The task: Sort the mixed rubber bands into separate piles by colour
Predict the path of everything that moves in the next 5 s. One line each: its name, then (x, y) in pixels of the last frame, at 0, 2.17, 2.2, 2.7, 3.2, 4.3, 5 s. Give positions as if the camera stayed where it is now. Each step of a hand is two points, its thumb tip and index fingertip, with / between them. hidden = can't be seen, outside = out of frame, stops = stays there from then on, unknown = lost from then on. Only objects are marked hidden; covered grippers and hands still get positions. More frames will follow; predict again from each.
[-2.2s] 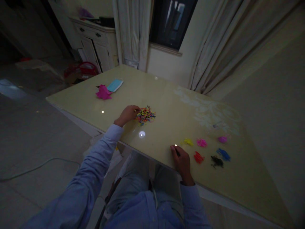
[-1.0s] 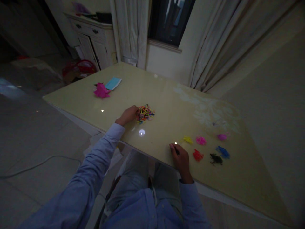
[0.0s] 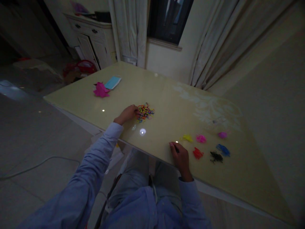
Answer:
left hand: (137, 113)/(138, 114) (215, 155)/(214, 156) (215, 155)/(214, 156) (214, 152)/(216, 154) (206, 145)/(208, 144) (156, 136)/(158, 136) (156, 136)/(158, 136)

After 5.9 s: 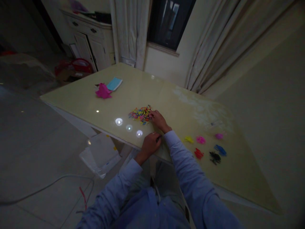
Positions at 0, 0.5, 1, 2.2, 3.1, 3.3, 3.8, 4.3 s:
black rubber band: (152, 115) (167, 124) (213, 151) hidden hidden hidden hidden hidden
yellow rubber band: hidden hidden hidden hidden hidden hidden (164, 130) (191, 137)
left hand: (159, 138)/(161, 138) (159, 138)/(161, 137) (159, 137)/(159, 137) (149, 128)/(149, 126) (140, 123)/(139, 123) (139, 123)/(139, 124) (166, 131)/(163, 135) (193, 136)/(189, 138)
right hand: (150, 116)/(149, 116) (169, 125)/(169, 124) (216, 154)/(212, 153) (177, 150)/(174, 149) (171, 149)/(168, 148) stops

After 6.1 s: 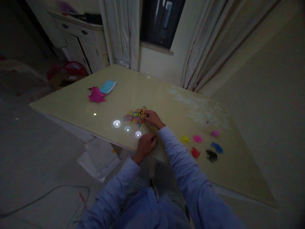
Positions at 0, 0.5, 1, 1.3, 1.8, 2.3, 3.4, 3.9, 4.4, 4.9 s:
yellow rubber band: hidden hidden hidden hidden (145, 111) (157, 129) hidden hidden hidden hidden
left hand: (155, 138)/(156, 138) (155, 136)/(157, 135) (155, 136)/(157, 136) (155, 136)/(157, 136) (156, 136)/(158, 135) (155, 136)/(155, 138) (155, 137)/(155, 136) (139, 118)/(140, 118) (132, 114)/(134, 113) (134, 115)/(133, 115)
right hand: (143, 117)/(142, 116) (143, 115)/(142, 116) (143, 117)/(142, 118) (143, 117)/(142, 118) (142, 112)/(143, 114) (159, 128)/(157, 129) (185, 139)/(183, 138) (168, 147)/(165, 147) stops

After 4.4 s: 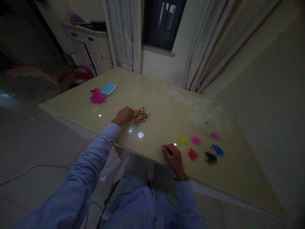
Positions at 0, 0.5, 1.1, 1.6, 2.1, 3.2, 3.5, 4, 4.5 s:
yellow rubber band: hidden hidden (135, 113) (173, 140) (179, 137) hidden hidden hidden hidden
left hand: (131, 115)/(133, 114) (132, 115)/(132, 115) (138, 114)/(135, 117) (175, 144)/(172, 143) (179, 138)/(180, 138) (154, 144)/(155, 144) stops
right hand: (164, 148)/(161, 147) (163, 148)/(161, 147) (164, 148)/(161, 147) (164, 148)/(161, 150) (168, 158)/(165, 158) (157, 135)/(156, 129) (143, 128)/(141, 122) (142, 124)/(142, 123) (142, 123)/(142, 125)

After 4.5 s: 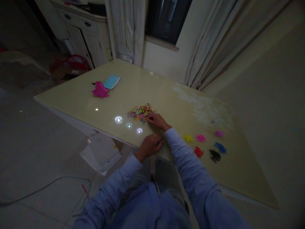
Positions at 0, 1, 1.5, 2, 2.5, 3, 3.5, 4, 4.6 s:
red rubber band: (147, 119) (194, 141) (203, 152) hidden hidden hidden hidden hidden hidden
left hand: (161, 141)/(161, 143) (160, 140)/(160, 140) (160, 139)/(159, 139) (160, 139)/(160, 139) (139, 122)/(140, 120) (128, 116)/(127, 114) (127, 115)/(126, 116) (126, 114)/(127, 114) (129, 115)/(130, 115)
right hand: (147, 120)/(147, 121) (196, 142)/(194, 144) (203, 152)/(203, 155) (201, 153)/(197, 151) (169, 145)/(167, 143) stops

